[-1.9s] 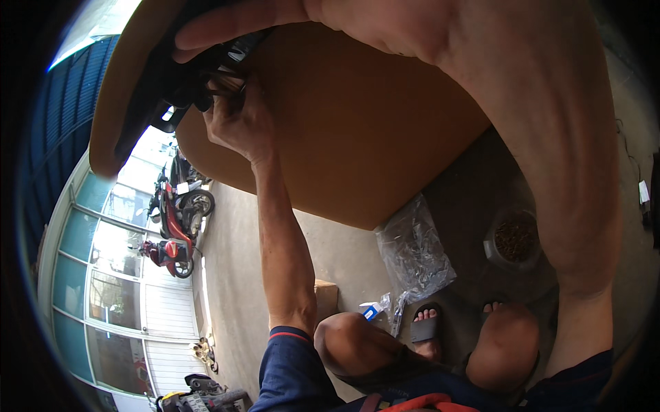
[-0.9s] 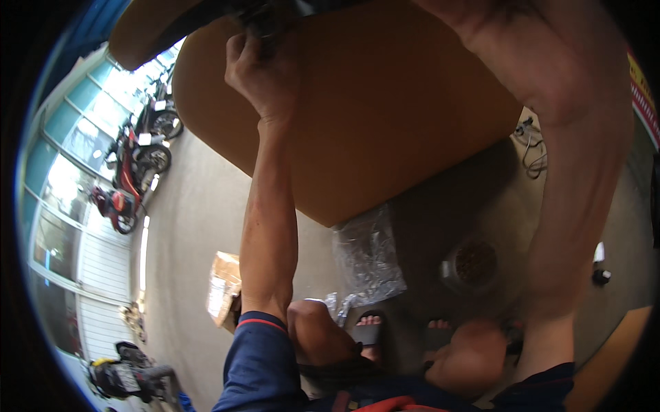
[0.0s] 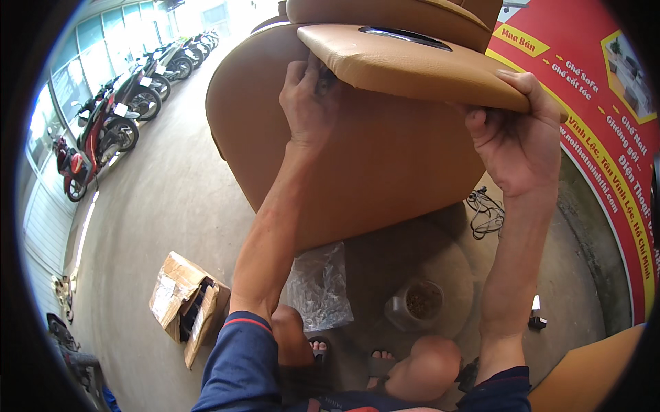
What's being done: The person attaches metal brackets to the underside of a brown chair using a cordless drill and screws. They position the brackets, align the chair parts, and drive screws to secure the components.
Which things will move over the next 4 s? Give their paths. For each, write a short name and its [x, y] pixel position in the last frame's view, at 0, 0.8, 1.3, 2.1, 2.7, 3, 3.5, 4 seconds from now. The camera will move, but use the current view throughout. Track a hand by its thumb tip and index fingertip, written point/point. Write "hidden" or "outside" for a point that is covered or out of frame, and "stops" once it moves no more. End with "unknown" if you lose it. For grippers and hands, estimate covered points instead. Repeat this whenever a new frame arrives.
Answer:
tan padded tray with cup holder: [423, 67] [445, 61] [439, 59] outside hidden hidden hidden hidden
metal folding bracket: [326, 78] [324, 91] [325, 92] [353, 75] [341, 71] [325, 72] [301, 50] [272, 46]
black cordless drill with long bit: [469, 375] [469, 375] [469, 375] [469, 375] [469, 375] [469, 375] [469, 375] [487, 353]
left hand: [336, 79]/[324, 51] [327, 84]/[329, 70] [332, 83]/[327, 58] [331, 83]/[315, 49] [333, 80]/[316, 52] [333, 77]/[317, 56] [336, 70]/[316, 58] [308, 66]/[292, 62]
right hand: [511, 72]/[480, 67] [505, 78]/[483, 74] [505, 79]/[485, 74] outside outside outside [566, 335]/[572, 328] [444, 382]/[470, 375]

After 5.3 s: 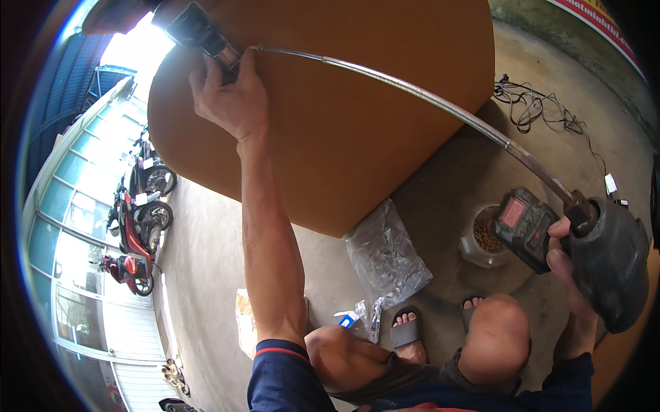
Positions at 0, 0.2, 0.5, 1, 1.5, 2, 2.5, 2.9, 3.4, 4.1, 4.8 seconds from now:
metal folding bracket: [204, 37] [209, 37] [232, 31] [259, 28] [269, 22] [275, 17] [276, 18] [277, 13] [275, 16] [210, 45] [210, 45]
black cordless drill with long bit: [583, 247] [581, 259] [577, 285] [532, 318] [522, 314] [480, 348] [427, 298] [451, 261] [483, 282] hidden [597, 279]
left hand: [248, 50]/[220, 45] [250, 51]/[217, 43] [251, 54]/[213, 44] [253, 52]/[214, 42] [253, 53]/[214, 43] [255, 51]/[217, 44] [254, 56]/[215, 46] [255, 55]/[217, 46] [254, 54]/[214, 45] [414, 173]/[455, 155] [263, 82]/[248, 103]
right hand: [561, 249]/[567, 228] [557, 249]/[562, 230] [547, 248]/[561, 221] [526, 235]/[533, 210] [525, 223]/[532, 194] [528, 226]/[538, 206] [507, 223]/[505, 209] [516, 222]/[519, 182] [503, 212]/[504, 175] [597, 249]/[609, 221] [566, 265]/[566, 260]

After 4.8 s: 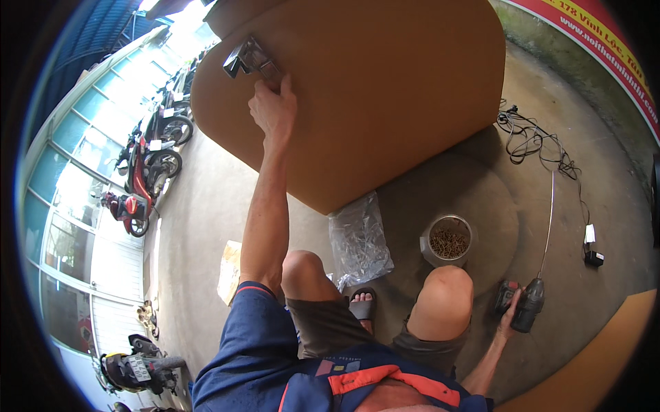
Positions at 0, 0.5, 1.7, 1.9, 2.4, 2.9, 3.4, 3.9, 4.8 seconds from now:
black cordless drill with long bit: [522, 303] [508, 311] [543, 300] [526, 289] [501, 286] [469, 265] [456, 249] [435, 256] [419, 239]
left hand: [288, 75]/[275, 88] [436, 249]/[437, 250] [389, 133]/[394, 120] [323, 111]/[335, 104] [282, 117]/[292, 118] [290, 73]/[298, 69] [290, 67]/[296, 64] stops
right hand: [519, 293]/[521, 290] [505, 303]/[510, 299] [539, 299]/[542, 287] [512, 285]/[521, 274] [478, 279]/[490, 266] [453, 260]/[459, 249] [439, 241]/[437, 229] [420, 250]/[416, 236] [397, 244]/[404, 231]

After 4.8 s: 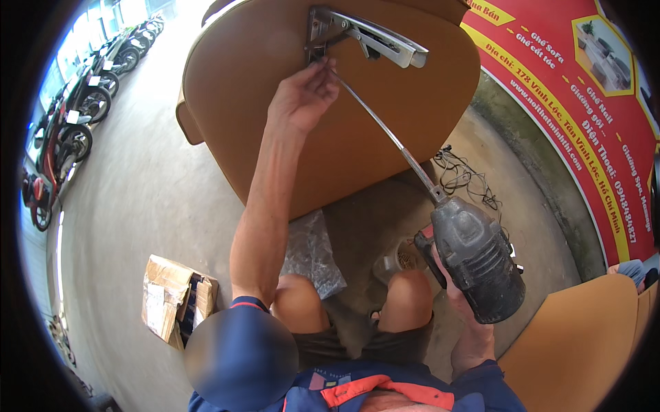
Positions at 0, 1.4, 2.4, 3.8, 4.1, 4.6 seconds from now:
black cordless drill with long bit: [472, 255] [502, 273] [497, 265] stops
left hand: [316, 63]/[322, 61] [396, 251]/[400, 241] [414, 153]/[427, 131] [377, 190]/[377, 176] [383, 175]/[384, 157] [177, 231]/[178, 219]
right hand: [435, 263]/[446, 251] [492, 272]/[492, 270] [459, 301]/[462, 299] [465, 216]/[461, 213] [494, 190]/[491, 190] [489, 181]/[489, 184]

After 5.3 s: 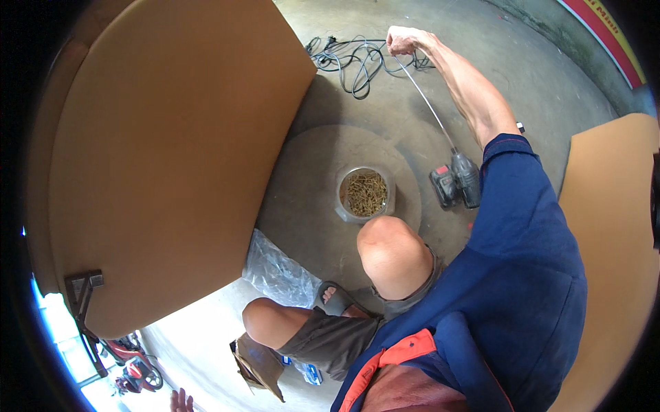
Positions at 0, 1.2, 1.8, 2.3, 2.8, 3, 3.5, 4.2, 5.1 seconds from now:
metal folding bracket: hidden [301, 339] [301, 339] [301, 339] [301, 339] [295, 331] [245, 350] [266, 330] [263, 294]
small clear plastic sleeve: hidden [301, 339] [301, 339] [301, 339] [301, 339] [295, 332] [238, 355] [253, 339] [300, 340]
right hand: [396, 51]/[399, 53] [398, 49]/[401, 53] [404, 44]/[411, 46] [402, 39]/[407, 42] [369, 22]/[370, 16] [273, 104]/[269, 93] [243, 317]/[247, 310] [267, 300]/[268, 299] [252, 248]/[248, 249]

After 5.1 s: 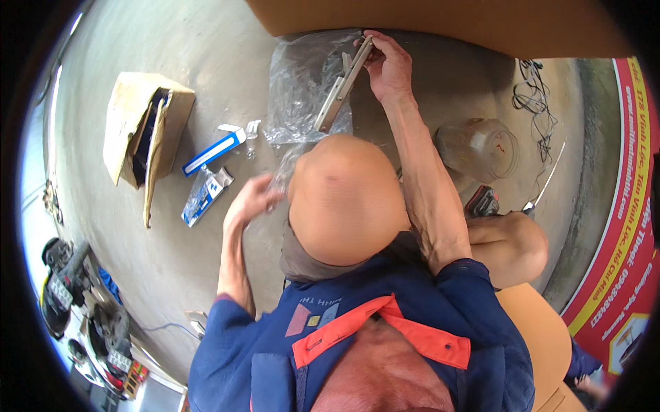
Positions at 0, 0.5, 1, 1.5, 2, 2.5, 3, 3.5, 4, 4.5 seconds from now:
metal folding bracket: [344, 84] [337, 73] [316, 58] [295, 71] [283, 71] hidden hidden hidden hidden hidden
small clear plastic sleeve: [283, 173] [224, 232] stops
left hand: [285, 194]/[281, 184] [317, 71]/[340, 72] [299, 58]/[316, 60] [268, 42]/[291, 45] [237, 39]/[251, 37] [570, 54]/[580, 26] unknown
right hand: [375, 39]/[367, 33] [357, 36]/[356, 28] [311, 101]/[316, 66] [308, 102]/[319, 86] [333, 92]/[345, 92] [409, 60]/[433, 34] unknown

